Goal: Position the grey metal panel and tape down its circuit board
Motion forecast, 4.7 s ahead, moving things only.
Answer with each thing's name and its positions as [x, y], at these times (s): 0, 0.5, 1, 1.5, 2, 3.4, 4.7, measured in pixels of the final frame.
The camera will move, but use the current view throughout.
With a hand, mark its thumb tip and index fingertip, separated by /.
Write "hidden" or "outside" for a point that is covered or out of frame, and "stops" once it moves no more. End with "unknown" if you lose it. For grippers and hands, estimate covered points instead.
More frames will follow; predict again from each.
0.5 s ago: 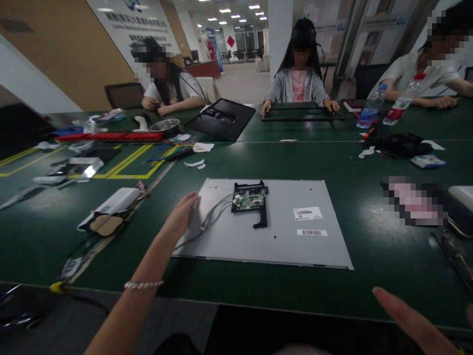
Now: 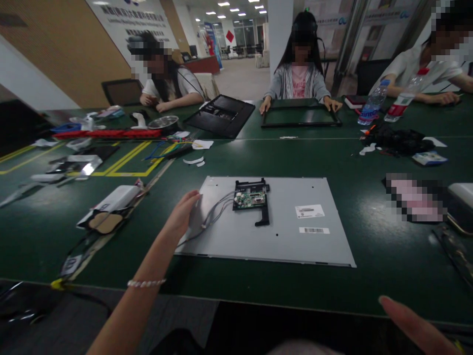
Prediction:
grey metal panel: [265, 217] [271, 218] [278, 219] [288, 221] [293, 221] stops
green circuit board in black bracket: [251, 198] [256, 200] [264, 201] [274, 204] [278, 203] [290, 211] [292, 214]
left hand: [202, 195]/[202, 192] [207, 197]/[207, 193] [212, 199]/[211, 193] [226, 206]/[216, 193] [266, 217]/[267, 179] [227, 201]/[221, 188] [272, 221]/[272, 184]

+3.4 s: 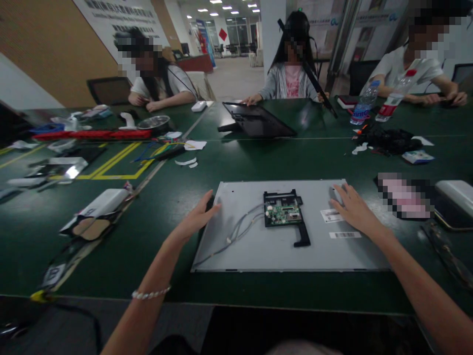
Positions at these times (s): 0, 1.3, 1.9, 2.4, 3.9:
left hand: [219, 204]/[214, 191] [265, 224]/[266, 186] [194, 167]/[189, 163] [194, 162]/[192, 162] [198, 174]/[199, 177]
right hand: [333, 202]/[334, 187] [303, 214]/[297, 192] [307, 210]/[303, 189] [305, 205]/[301, 186] [307, 210]/[301, 192]

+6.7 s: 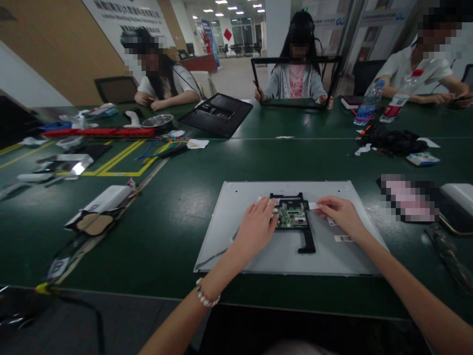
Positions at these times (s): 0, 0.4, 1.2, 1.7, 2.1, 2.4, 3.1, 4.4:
short white tape strip: [313, 206] [314, 208] [311, 214] [310, 216] stops
left hand: [276, 215]/[276, 202] [284, 218]/[277, 203] [310, 233]/[305, 213] [323, 236]/[314, 218] [318, 237]/[312, 218] [318, 235]/[312, 219] [307, 234]/[302, 212] [286, 216]/[276, 200]
right hand: [318, 205]/[317, 205] [320, 207]/[319, 207] [315, 214]/[315, 212] [314, 216]/[313, 216] [313, 217]/[311, 217] [312, 218]/[309, 217] [327, 207]/[326, 206] [359, 206]/[360, 203]

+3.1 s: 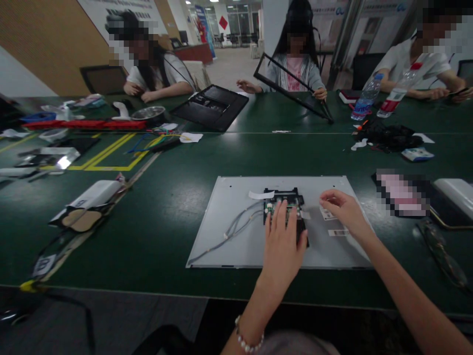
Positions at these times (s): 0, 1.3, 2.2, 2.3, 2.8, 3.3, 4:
grey metal panel: [286, 218] [286, 218] [286, 218] [286, 218] [283, 218] [268, 216] [242, 212]
green circuit board in black bracket: [284, 211] [284, 211] [284, 211] [284, 211] [284, 211] [264, 208] [238, 205]
long white tape strip: [261, 194] [261, 194] [261, 194] [261, 194] [261, 194] [245, 193] [222, 190]
short white tape strip: [305, 215] [305, 215] [305, 215] [305, 215] [305, 215] [286, 213] [259, 210]
left hand: [300, 230]/[295, 208] [279, 212]/[270, 196] [280, 223]/[270, 202] [280, 236]/[270, 211] [263, 254]/[255, 233] [245, 247]/[238, 226] [345, 269]/[338, 237]
right hand: [321, 203]/[320, 201] [353, 201]/[354, 198] [354, 200]/[354, 197] [355, 200]/[354, 198] [357, 199]/[356, 200] [347, 199]/[342, 205] [328, 212]/[318, 209]

